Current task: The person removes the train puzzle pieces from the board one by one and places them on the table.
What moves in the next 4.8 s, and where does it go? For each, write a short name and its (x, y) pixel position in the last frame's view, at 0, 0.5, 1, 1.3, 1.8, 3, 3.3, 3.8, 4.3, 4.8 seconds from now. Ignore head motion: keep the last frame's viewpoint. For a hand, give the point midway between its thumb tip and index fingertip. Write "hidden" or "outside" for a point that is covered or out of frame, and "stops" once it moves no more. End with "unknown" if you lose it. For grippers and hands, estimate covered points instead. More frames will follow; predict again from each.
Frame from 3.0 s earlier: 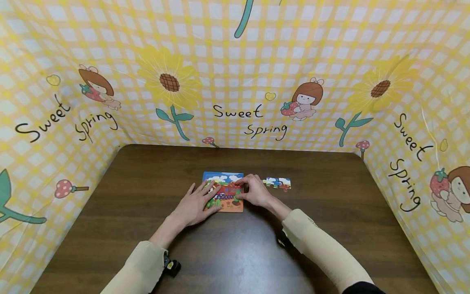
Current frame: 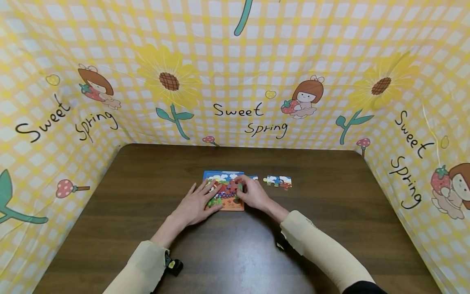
red and green train carriage puzzle piece: (235, 189) (235, 188) (235, 190) (235, 188) (247, 186) (284, 195) stops
right hand: (227, 185) (227, 187) (227, 189) (229, 186) (241, 185) (279, 192) (279, 194) (280, 196) (279, 193) (256, 185)

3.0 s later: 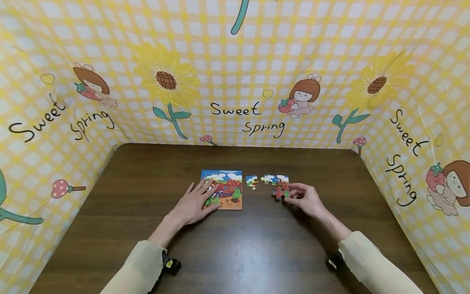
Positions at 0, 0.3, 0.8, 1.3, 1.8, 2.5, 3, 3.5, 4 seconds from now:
right hand: (276, 191) (277, 193) (278, 194) (276, 192) (254, 184) (224, 184) (218, 187) stops

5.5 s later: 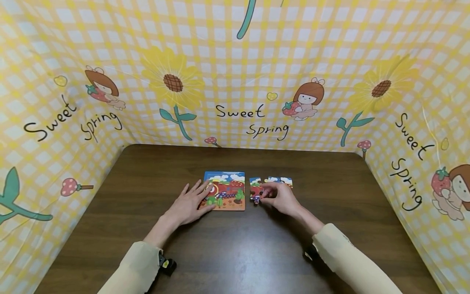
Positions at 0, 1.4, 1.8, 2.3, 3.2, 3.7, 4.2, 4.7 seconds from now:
left hand: (207, 194) (204, 194) (200, 194) (195, 197) (196, 213) stops
right hand: (252, 192) (264, 189) (266, 176) (249, 180) (213, 184) (206, 188) (204, 191) (202, 192)

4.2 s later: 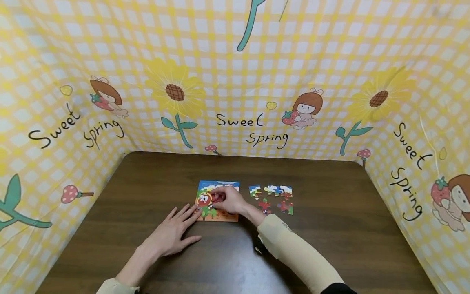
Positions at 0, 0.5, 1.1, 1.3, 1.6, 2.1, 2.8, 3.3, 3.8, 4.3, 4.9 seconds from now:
train face puzzle piece: (205, 199) (205, 200) (206, 198) (205, 197) (204, 196) (224, 196) (246, 205) (247, 207) (248, 209) hidden hidden
right hand: (204, 198) (202, 199) (202, 197) (202, 196) (201, 195) (219, 195) (239, 204) (242, 208) (242, 209) (221, 209) (215, 211)

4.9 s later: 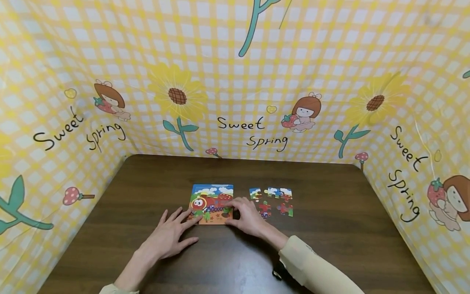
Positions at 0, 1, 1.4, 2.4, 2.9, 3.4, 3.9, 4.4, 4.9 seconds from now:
right hand: (216, 213) (214, 212) (214, 213) (213, 214) (212, 212) (212, 210) (211, 211) (213, 212) (225, 211)

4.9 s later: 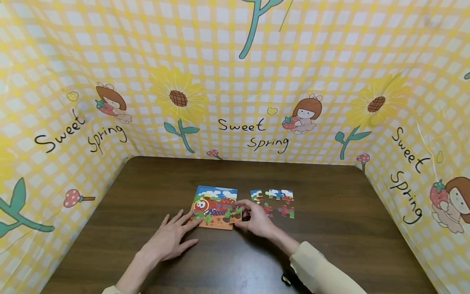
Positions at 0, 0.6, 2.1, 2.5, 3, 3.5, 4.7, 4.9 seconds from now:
orange corner puzzle piece with cactus: (236, 216) (254, 219) (289, 227) stops
right hand: (226, 213) (245, 215) (278, 225) (279, 227) (279, 227) (277, 218) (219, 206) (216, 208)

